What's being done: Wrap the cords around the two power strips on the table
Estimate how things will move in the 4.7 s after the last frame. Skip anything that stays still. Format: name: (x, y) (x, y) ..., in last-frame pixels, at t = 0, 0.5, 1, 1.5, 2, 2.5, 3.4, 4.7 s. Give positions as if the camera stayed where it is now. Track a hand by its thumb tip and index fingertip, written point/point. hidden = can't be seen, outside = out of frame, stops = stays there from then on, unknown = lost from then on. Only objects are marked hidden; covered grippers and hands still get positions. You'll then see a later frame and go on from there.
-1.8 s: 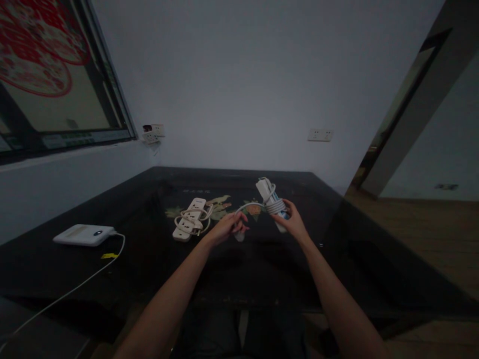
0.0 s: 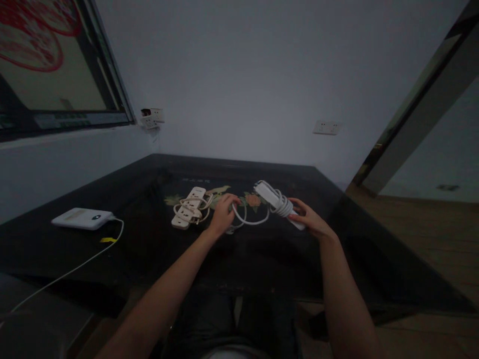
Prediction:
white power strip with blue sockets and its cord: (279, 204) (270, 209) (261, 230) (275, 212) (266, 231) (259, 242) (257, 243) (276, 209)
left hand: (235, 207)/(241, 206) (241, 222)/(254, 215) (252, 222)/(256, 217) (240, 203)/(237, 203) (249, 213)/(251, 206) (254, 231)/(266, 225) (253, 233)/(261, 231) (238, 199)/(239, 206)
right hand: (287, 217)/(284, 200) (287, 224)/(276, 204) (280, 236)/(265, 219) (288, 220)/(281, 206) (284, 235)/(269, 219) (277, 244)/(268, 227) (277, 243)/(267, 226) (290, 212)/(286, 208)

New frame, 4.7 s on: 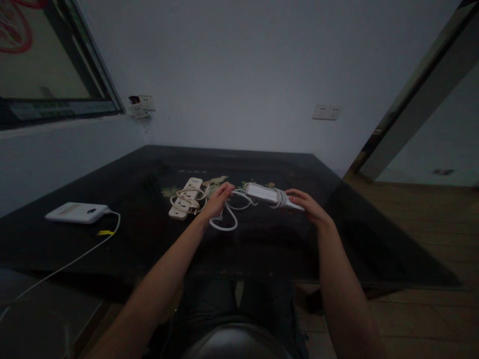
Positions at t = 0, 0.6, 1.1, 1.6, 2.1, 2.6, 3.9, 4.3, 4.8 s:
white power strip with blue sockets and its cord: (274, 196) (257, 224) (271, 203) (267, 215) (252, 234) (258, 228) (254, 224) (265, 222) (277, 199)
left hand: (235, 188)/(236, 195) (252, 212)/(249, 214) (233, 187)/(233, 194) (243, 198)/(245, 197) (256, 224)/(256, 219) (255, 216)/(251, 216) (255, 212)/(253, 213) (252, 210)/(247, 211) (251, 206)/(243, 207)
right hand: (288, 200)/(284, 195) (274, 217)/(266, 210) (284, 204)/(279, 200) (284, 212)/(275, 206) (268, 225)/(259, 217) (274, 221)/(266, 213) (272, 218)/(265, 208) (280, 215)/(273, 212) (293, 198)/(290, 197)

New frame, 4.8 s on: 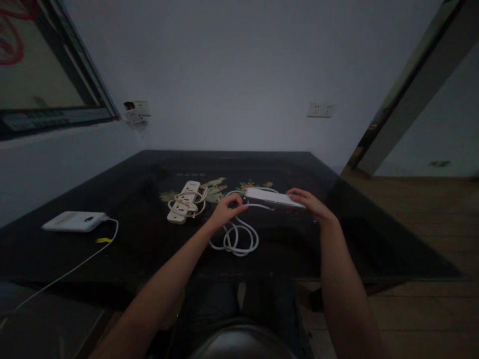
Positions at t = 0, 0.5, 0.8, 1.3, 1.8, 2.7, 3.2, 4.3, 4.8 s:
white power strip with blue sockets and its cord: (274, 198) (277, 205) (282, 186) (266, 180) (236, 190) (276, 174) (271, 177) (243, 214) (264, 182)
left hand: (247, 207)/(240, 208) (247, 207)/(246, 207) (236, 198)/(236, 197) (240, 197)/(243, 197) (243, 200)/(247, 197) (238, 208)/(238, 209) (238, 215)/(231, 226) (252, 165)/(250, 170) (230, 178)/(232, 181)
right hand: (289, 196)/(287, 196) (301, 202)/(284, 196) (302, 190)/(289, 188) (281, 185)/(275, 184) (242, 210)/(247, 192) (272, 192)/(280, 180) (271, 194)/(278, 180) (264, 232)/(251, 208) (272, 203)/(271, 185)

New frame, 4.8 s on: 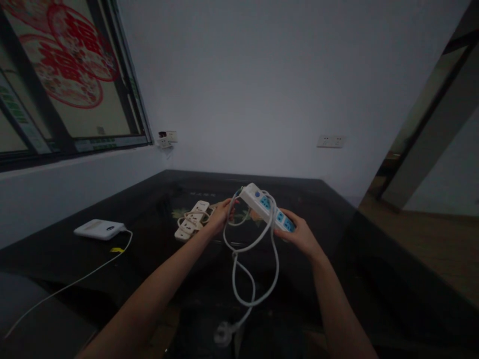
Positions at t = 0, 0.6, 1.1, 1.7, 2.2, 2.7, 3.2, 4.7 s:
white power strip with blue sockets and its cord: (267, 208) (261, 171) (258, 179) (261, 178) (266, 170) (264, 215) (250, 274) (267, 217)
left hand: (235, 202)/(238, 205) (233, 223)/(250, 219) (238, 231)/(254, 222) (248, 241)/(252, 225) (246, 220)/(254, 219) (222, 200)/(238, 201) (231, 216)/(230, 219) (248, 229)/(248, 220)
right hand: (273, 230)/(274, 212) (263, 187)/(267, 179) (263, 191)/(268, 184) (266, 190)/(273, 184) (272, 183)/(276, 180) (276, 230)/(275, 217) (282, 290)/(260, 264) (264, 240)/(286, 219)

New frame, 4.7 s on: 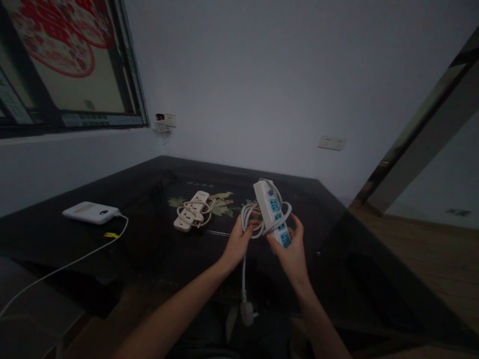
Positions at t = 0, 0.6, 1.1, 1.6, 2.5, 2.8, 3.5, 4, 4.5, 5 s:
white power strip with blue sockets and its cord: (272, 212) (261, 203) (265, 203) (267, 208) (288, 203) (287, 205) (283, 207) (282, 208) (286, 207) (279, 208)
left hand: (253, 223)/(253, 214) (247, 220)/(245, 214) (256, 228)/(251, 215) (260, 234)/(259, 218) (255, 279)/(270, 280) (259, 282)/(261, 279) (253, 228)/(253, 223) (253, 236)/(254, 216) (246, 227)/(248, 219) (258, 248)/(266, 237)
right hand: (269, 235)/(290, 215) (254, 224)/(268, 207) (257, 220)/(264, 211) (255, 226)/(260, 213) (272, 221)/(278, 207) (272, 225)/(279, 210) (270, 228)/(278, 212) (271, 227)/(279, 211) (273, 227)/(283, 210) (268, 227)/(278, 211)

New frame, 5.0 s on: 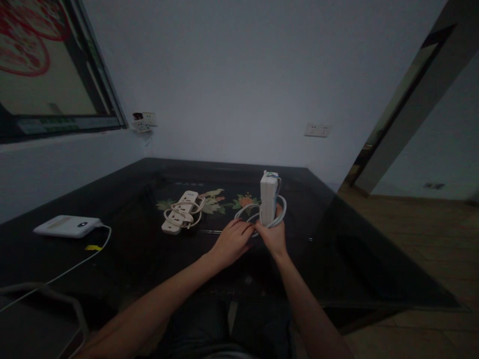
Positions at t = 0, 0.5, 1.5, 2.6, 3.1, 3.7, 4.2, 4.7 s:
white power strip with blue sockets and its cord: (268, 199) (267, 198) (253, 209) (251, 204) (248, 203) (249, 204) (250, 206) (246, 209)
left hand: (250, 242)/(257, 230) (248, 242)/(262, 229) (211, 204)/(217, 206) (233, 219)/(237, 211) (241, 225)/(250, 222) (251, 235)/(252, 233) (245, 245)/(256, 235) (250, 251)/(256, 244)
right hand: (258, 219)/(267, 202) (256, 219)/(260, 209) (269, 209)/(257, 217) (264, 214)/(262, 209) (260, 214)/(261, 209) (260, 214)/(261, 209) (260, 214)/(264, 212) (251, 222)/(261, 201)

